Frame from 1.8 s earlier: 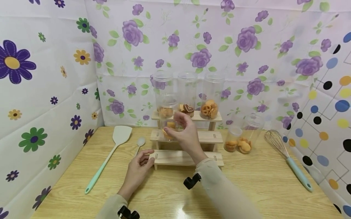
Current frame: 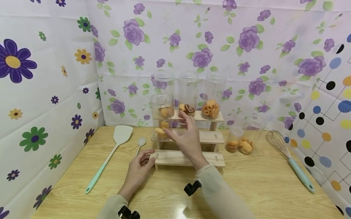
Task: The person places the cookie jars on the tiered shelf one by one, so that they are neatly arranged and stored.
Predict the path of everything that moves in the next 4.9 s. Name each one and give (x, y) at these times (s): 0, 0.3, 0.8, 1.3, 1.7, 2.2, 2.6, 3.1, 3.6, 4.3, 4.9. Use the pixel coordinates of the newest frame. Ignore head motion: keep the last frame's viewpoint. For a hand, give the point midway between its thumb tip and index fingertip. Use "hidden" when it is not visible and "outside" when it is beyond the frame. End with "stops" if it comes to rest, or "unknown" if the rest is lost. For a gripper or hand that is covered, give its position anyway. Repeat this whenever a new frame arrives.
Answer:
clear jar of shaped cookies: (251, 134) (251, 134) (251, 134) (251, 134) (251, 134) (251, 134) (251, 134) (252, 134) (259, 127) (261, 119) (245, 116)
right hand: (170, 120) (184, 116) (233, 111) (258, 115) (261, 123) (255, 132) (249, 134) (245, 135) (253, 129) (253, 121) (238, 120)

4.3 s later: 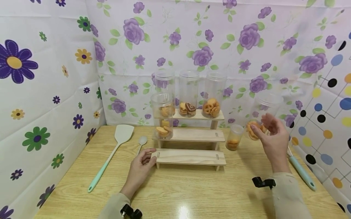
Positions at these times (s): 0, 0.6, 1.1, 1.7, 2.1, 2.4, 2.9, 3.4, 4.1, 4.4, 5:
clear jar of shaped cookies: (262, 117) (246, 114) (223, 117) (193, 117) (187, 117) stops
right hand: (254, 119) (239, 118) (217, 122) (189, 121) (184, 121) (184, 121) (186, 121) (200, 122) (239, 117) (237, 123) (231, 132)

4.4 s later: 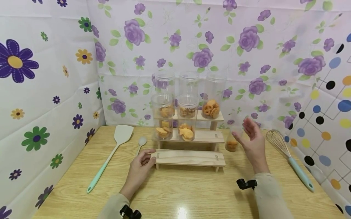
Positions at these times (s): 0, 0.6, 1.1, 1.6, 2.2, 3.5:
small clear jar of round cookies: (234, 139) (234, 139) (234, 139) (241, 129) (227, 122) (213, 126)
right hand: (236, 124) (231, 133) (230, 138) (236, 129) (222, 124) (210, 125)

